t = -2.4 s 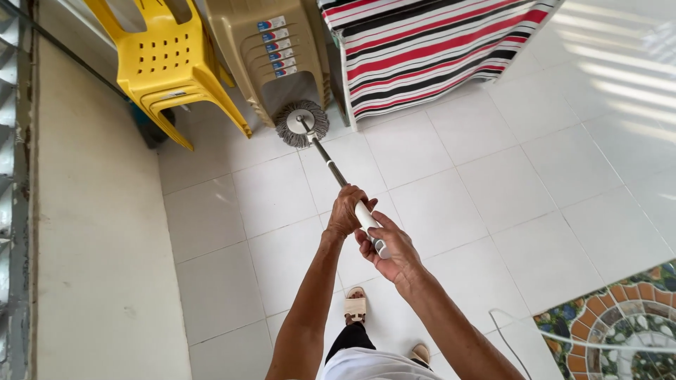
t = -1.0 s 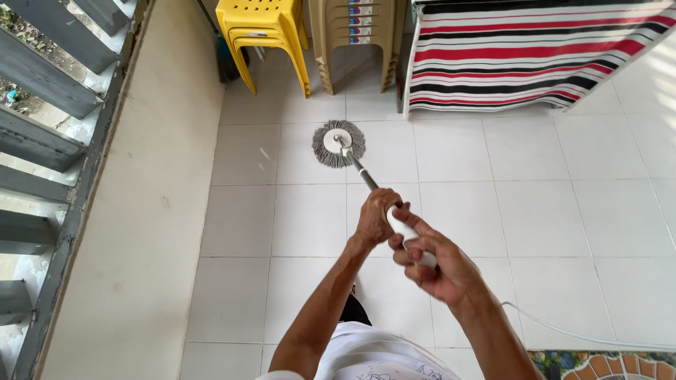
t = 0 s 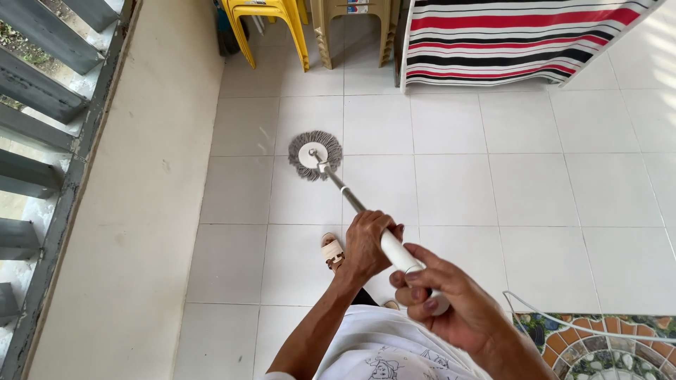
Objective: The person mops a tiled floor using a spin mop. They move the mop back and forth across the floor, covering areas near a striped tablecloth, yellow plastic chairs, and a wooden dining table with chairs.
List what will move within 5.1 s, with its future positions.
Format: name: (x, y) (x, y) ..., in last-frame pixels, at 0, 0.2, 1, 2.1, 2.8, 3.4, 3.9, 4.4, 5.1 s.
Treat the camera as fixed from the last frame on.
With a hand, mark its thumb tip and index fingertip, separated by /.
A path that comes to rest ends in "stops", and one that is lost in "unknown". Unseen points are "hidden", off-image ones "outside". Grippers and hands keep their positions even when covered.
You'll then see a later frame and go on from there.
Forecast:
spin mop: (344, 189) (334, 186) (291, 87) (239, 105) (217, 82) (208, 210) (203, 226) (178, 299) outside
left hand: (400, 228)/(392, 233) (385, 221)/(378, 231) (335, 123)/(331, 125) (289, 142)/(289, 143) (265, 120)/(259, 119) (258, 247)/(256, 249) (253, 247)/(238, 232) outside outside
right hand: (410, 282)/(397, 249) (390, 280)/(377, 243) (327, 131)/(329, 121) (271, 159)/(273, 143) (241, 127)/(252, 119) (239, 306)/(234, 293) (240, 260)/(241, 265) (194, 348)/(206, 339) outside

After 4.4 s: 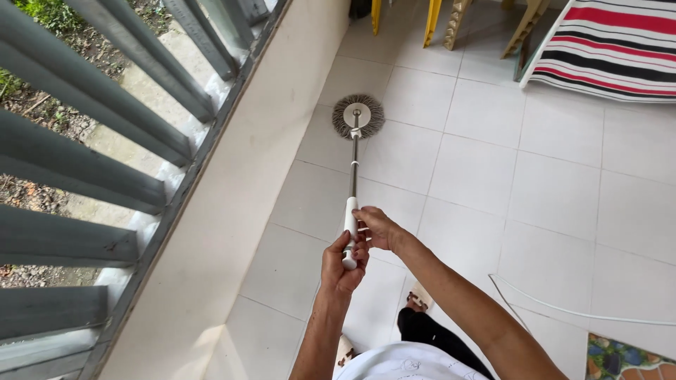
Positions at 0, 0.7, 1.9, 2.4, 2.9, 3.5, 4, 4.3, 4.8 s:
spin mop: (355, 165) (265, 249) (340, 69) (274, 152) (198, 212) (250, 95) (287, 20) (284, 22) (240, 124)
left hand: (350, 233)/(353, 233) (191, 352)/(217, 344) (326, 106)/(330, 111) (253, 225)/(258, 220) (151, 302)/(164, 297) (225, 143)/(230, 147) (274, 49)/(274, 53) (269, 58)/(271, 63) (201, 180)/(211, 185)
right hand: (351, 212)/(353, 214) (246, 288)/(247, 286) (333, 113)/(340, 113) (268, 208)/(271, 206) (185, 271)/(188, 272) (244, 138)/(241, 143) (288, 63)/(290, 74) (284, 68)/(280, 76) (246, 161)/(235, 165)

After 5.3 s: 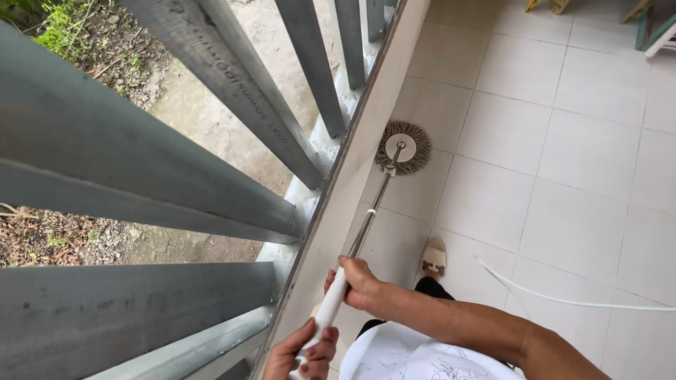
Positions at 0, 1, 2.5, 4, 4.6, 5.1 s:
spin mop: (372, 212) (435, 198) (457, 344) (553, 314) (594, 125) (652, 225)
left hand: (314, 321)/(325, 334) (403, 257)/(402, 255) (473, 363)/(467, 361) (551, 364)/(536, 333) (553, 186)/(552, 190) (641, 283)/(631, 282)
right hand: (339, 264)/(339, 262) (444, 273)/(435, 274) outside outside (603, 184)/(597, 190) (671, 325)/outside

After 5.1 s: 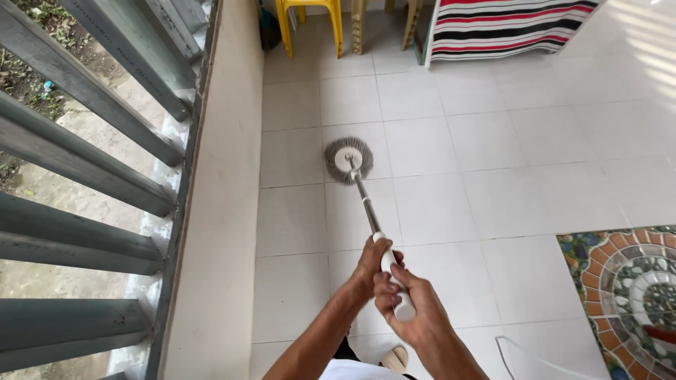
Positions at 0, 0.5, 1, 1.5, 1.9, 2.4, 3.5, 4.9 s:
spin mop: (365, 199) (410, 195) (389, 83) (385, 63) (428, 79) (522, 111) (480, 27) (546, 96)
left hand: (387, 243)/(386, 245) (427, 231)/(425, 237) (407, 116)/(404, 124) (401, 102)/(392, 101) (442, 117)/(433, 119) (528, 154)/(520, 154) (489, 70)/(471, 69) (540, 136)/(518, 125)
right hand: (390, 269)/(394, 261) (441, 259)/(441, 246) (412, 122)/(415, 124) (404, 103)/(402, 102) (443, 126)/(445, 130) (547, 157)/(544, 163) (502, 65)/(496, 69) (573, 136)/(565, 140)

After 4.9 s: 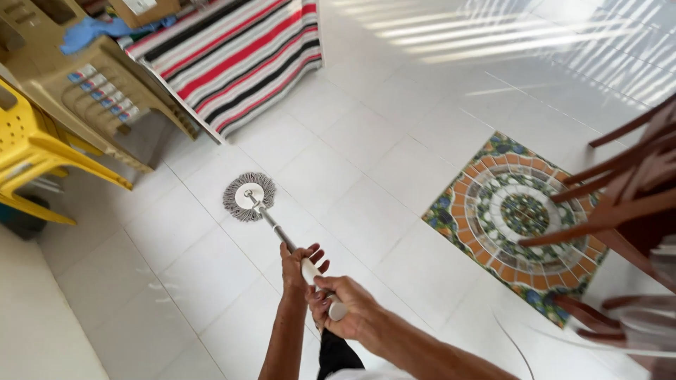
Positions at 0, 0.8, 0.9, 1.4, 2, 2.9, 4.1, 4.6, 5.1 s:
spin mop: (276, 227) (328, 255) (316, 237) (294, 191) (408, 318) (377, 251) (355, 165) (359, 145) (300, 80)
left hand: (307, 254)/(288, 242) (357, 272)/(346, 252) (347, 257)/(336, 238) (325, 216)/(301, 205) (426, 317)/(449, 322) (392, 248)/(402, 267) (384, 177)/(369, 173) (383, 165)/(368, 151) (325, 120)/(318, 93)
right hand: (313, 282)/(311, 287) (376, 310)/(370, 307) (362, 284)/(359, 285) (343, 233)/(343, 236) outside (440, 298)/(446, 297) (415, 189)/(418, 189) (412, 173)/(406, 177) (334, 98)/(331, 102)

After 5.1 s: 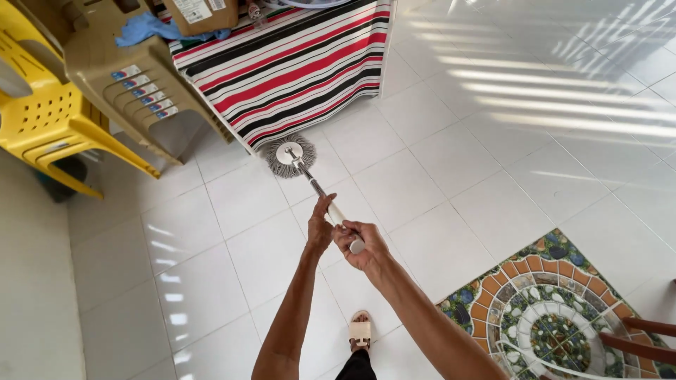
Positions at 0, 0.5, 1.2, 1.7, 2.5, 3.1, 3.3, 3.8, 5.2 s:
spin mop: (314, 182) (340, 200) (438, 259) (380, 140) (496, 161) (544, 129) (498, 96) (433, 73) (445, 39)
left hand: (334, 226)/(334, 194) (382, 240)/(364, 229) (447, 280)/(457, 287) (417, 178)/(398, 175) (522, 188)/(520, 192) (572, 157)/(563, 162) (528, 125)/(521, 127) (464, 102)/(452, 97) (472, 68)/(464, 65)
right hand: (343, 224)/(339, 225) (381, 260)/(377, 262) (502, 334)/(483, 325) (420, 183)/(416, 184) (573, 206)/(549, 206) (630, 163)/(595, 169) (565, 128)/(542, 134) (480, 108)/(476, 107) (476, 66)/(477, 70)

